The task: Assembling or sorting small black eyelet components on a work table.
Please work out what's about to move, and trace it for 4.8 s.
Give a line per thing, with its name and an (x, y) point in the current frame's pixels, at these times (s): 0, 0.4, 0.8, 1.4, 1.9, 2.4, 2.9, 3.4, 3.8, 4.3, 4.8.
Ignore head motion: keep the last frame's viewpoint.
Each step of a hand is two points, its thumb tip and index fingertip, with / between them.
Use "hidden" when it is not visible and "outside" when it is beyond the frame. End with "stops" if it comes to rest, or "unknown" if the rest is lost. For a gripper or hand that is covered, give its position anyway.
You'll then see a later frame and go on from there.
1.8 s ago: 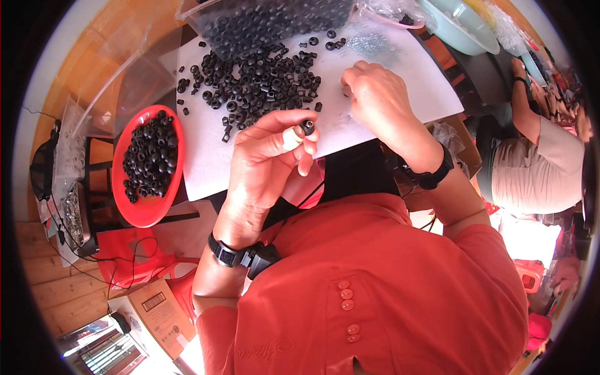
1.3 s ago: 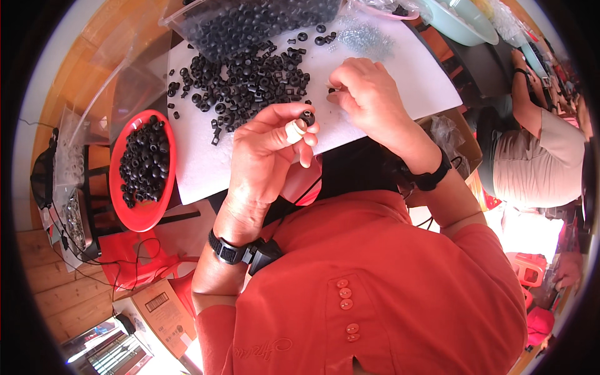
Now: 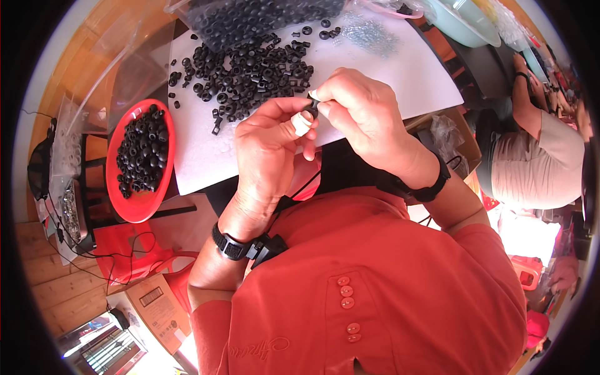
round black plastic bead: (310, 112) (312, 113) (309, 114) (311, 114) (311, 113) (304, 113) (314, 106) (321, 130) hidden hidden hidden
small black cylindrical plunger: (314, 101) (317, 103) (313, 104) (315, 106) (316, 104) (310, 107) (316, 97) (324, 127) hidden hidden hidden
pile of small black plastic parts: (253, 74) (253, 74) (253, 74) (253, 74) (253, 74) (253, 74) (253, 74) (253, 74) (246, 71) (239, 76) (253, 79)
left hand: (306, 111)/(309, 103) (305, 113)/(308, 104) (300, 113)/(306, 105) (302, 113)/(307, 106) (307, 109)/(308, 104) (298, 112)/(301, 105) (311, 113)/(318, 109) (322, 121)/(326, 125) (144, 130)/(140, 123) (236, 85)/(205, 64) (227, 60)/(192, 51)
right hand: (322, 104)/(327, 97) (323, 106)/(319, 105) (320, 107)/(315, 101) (322, 106)/(323, 107) (324, 109)/(328, 103) (317, 116)/(323, 108) (314, 113)/(331, 101) (317, 135)/(331, 130) (293, 96)/(283, 75) (283, 97)/(266, 62) (309, 109)/(303, 89)

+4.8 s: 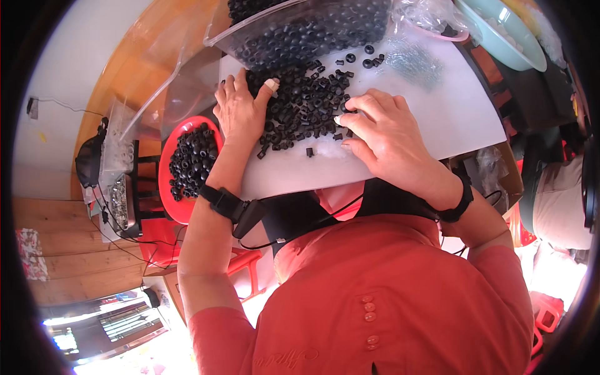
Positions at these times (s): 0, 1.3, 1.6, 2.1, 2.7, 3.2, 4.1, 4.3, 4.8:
pile of small black plastic parts: (300, 103) (320, 108) (326, 114) (313, 109) (300, 119) (302, 124) (324, 98) stops
round black plastic bead: hidden hidden hidden hidden hidden hidden (282, 118) (278, 112) (326, 168)
left hand: (274, 84)/(240, 71) (316, 90)/(289, 69) (333, 82)/(328, 66) (314, 163)/(282, 107) (298, 162)/(249, 122) (299, 150)/(255, 117) (274, 121)/(279, 112) (272, 118)/(270, 112) (322, 173)/(322, 167)
right hand: (350, 142)/(344, 122) (349, 146)/(349, 128) (348, 147)/(349, 128) (360, 130)/(354, 115) (300, 111)/(290, 97) (296, 120)/(294, 110) (405, 96)/(410, 88) (400, 111)/(400, 110) (401, 86)/(398, 80)

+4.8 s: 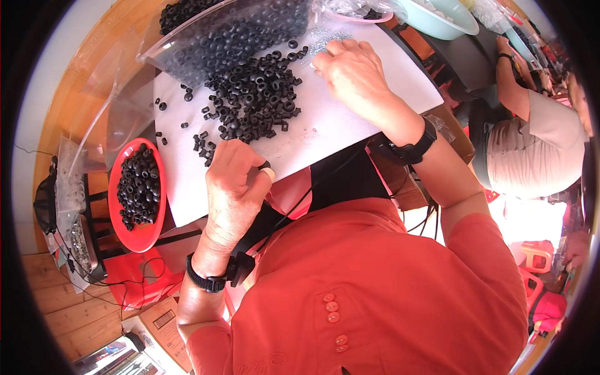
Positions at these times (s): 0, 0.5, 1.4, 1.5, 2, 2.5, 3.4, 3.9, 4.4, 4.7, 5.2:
round black plastic bead: (264, 166) (265, 161) (270, 155) (268, 155) (262, 155) (263, 158) (269, 152) (276, 136) (277, 140) stops
small metal spring: hidden hidden (269, 153) (269, 153) (263, 152) (264, 155) (269, 148) (276, 132) hidden hidden hidden
small black cylindrical plunger: hidden hidden hidden hidden hidden (297, 108) (286, 116) (278, 121) (270, 131) stops
left hand: (261, 172)/(259, 165) (255, 164)/(259, 157) (261, 155)/(270, 146) (256, 156)/(266, 148) (251, 157)/(262, 140) (252, 162)/(264, 145) (262, 157)/(273, 142) (269, 139)/(278, 131) (269, 143)/(275, 133) (267, 144)/(274, 135) (264, 142)/(276, 135)
right hand: (329, 73)/(325, 69) (329, 75)/(330, 70) (277, 181)/(273, 161) (285, 169)/(281, 147) (320, 100)/(318, 97) (314, 105)/(305, 102) (334, 94)/(328, 91) (283, 119)/(285, 115) (279, 126)/(278, 124) (279, 125)/(278, 125) (276, 131)/(277, 127)

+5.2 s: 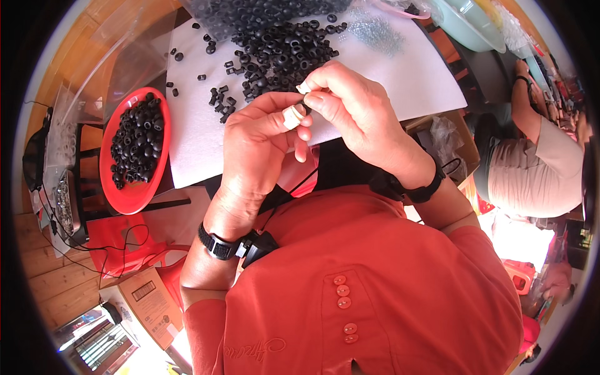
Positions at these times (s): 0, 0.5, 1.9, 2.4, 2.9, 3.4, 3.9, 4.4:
round black plastic bead: (305, 108) (304, 107) (299, 108) (296, 107) (301, 110) (299, 111) (307, 127) hidden
small black cylindrical plunger: (306, 97) (304, 97) (300, 101) (299, 99) (305, 105) (303, 106) (311, 124) hidden
left hand: (295, 105)/(306, 101) (293, 107)/(302, 101) (293, 105)/(302, 101) (287, 105)/(294, 100) (297, 110)/(296, 105) (289, 108)/(294, 102) (306, 119)/(310, 123) (139, 123)/(132, 115)
right hand: (313, 95)/(313, 92) (310, 92)/(315, 89) (301, 102)/(304, 93) (311, 98)/(311, 94) (307, 114)/(313, 104) (299, 119)/(307, 105) (295, 133)/(319, 127) (351, 53)/(333, 40)

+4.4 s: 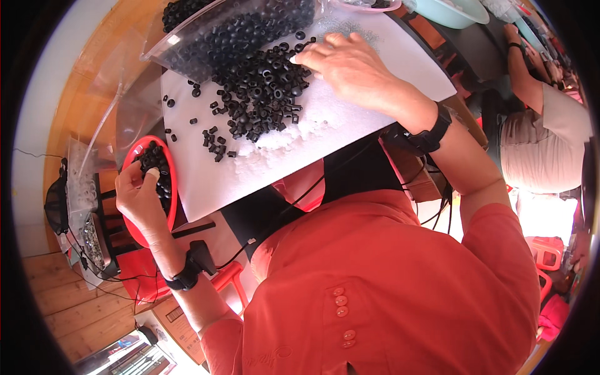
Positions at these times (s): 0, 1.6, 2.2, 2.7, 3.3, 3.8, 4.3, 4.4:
round black plastic bead: hidden hidden hidden (246, 141) (263, 148) (280, 150) (271, 169) (271, 172)
left hand: (147, 169)/(139, 163) (201, 124)/(202, 116) (246, 161)/(245, 154) (245, 146)/(241, 135) (269, 153)/(264, 141) (288, 158)/(278, 141) (278, 173)/(264, 175) (276, 177)/(263, 178)
right hand: (326, 66)/(305, 57) (338, 73)/(336, 72) (341, 80)/(335, 76) (346, 78)/(339, 73) (348, 73)/(338, 69) (290, 148)/(288, 134) (289, 169)/(282, 154) (285, 177)/(277, 161)

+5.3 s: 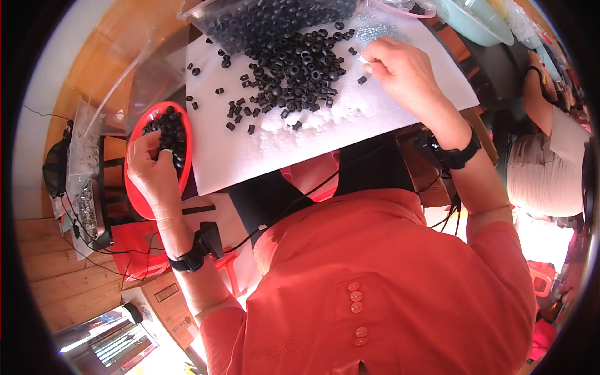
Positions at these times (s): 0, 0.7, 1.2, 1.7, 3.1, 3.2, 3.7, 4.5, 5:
round black plastic bead: hidden hidden (315, 90) (318, 117) (295, 133) (295, 134) (300, 123) (311, 119) (319, 121)
small metal spring: hidden hidden hidden hidden hidden hidden (389, 61) (359, 77) (319, 105)
left hand: (163, 149)/(158, 134) (314, 78)/(314, 68) (311, 101)/(313, 84) (300, 116)/(324, 112) (296, 125)/(302, 122) (297, 130)/(301, 123) (293, 123)/(305, 115) (303, 123)/(313, 109) (312, 121)/(318, 113)
right hand: (372, 61)/(370, 60) (370, 59)/(367, 57) (366, 68)/(362, 64) (372, 66)/(370, 60) (309, 125)/(319, 117) (306, 139)/(313, 128) (384, 70)/(390, 63) (362, 79)/(366, 75) (324, 106)/(333, 100)

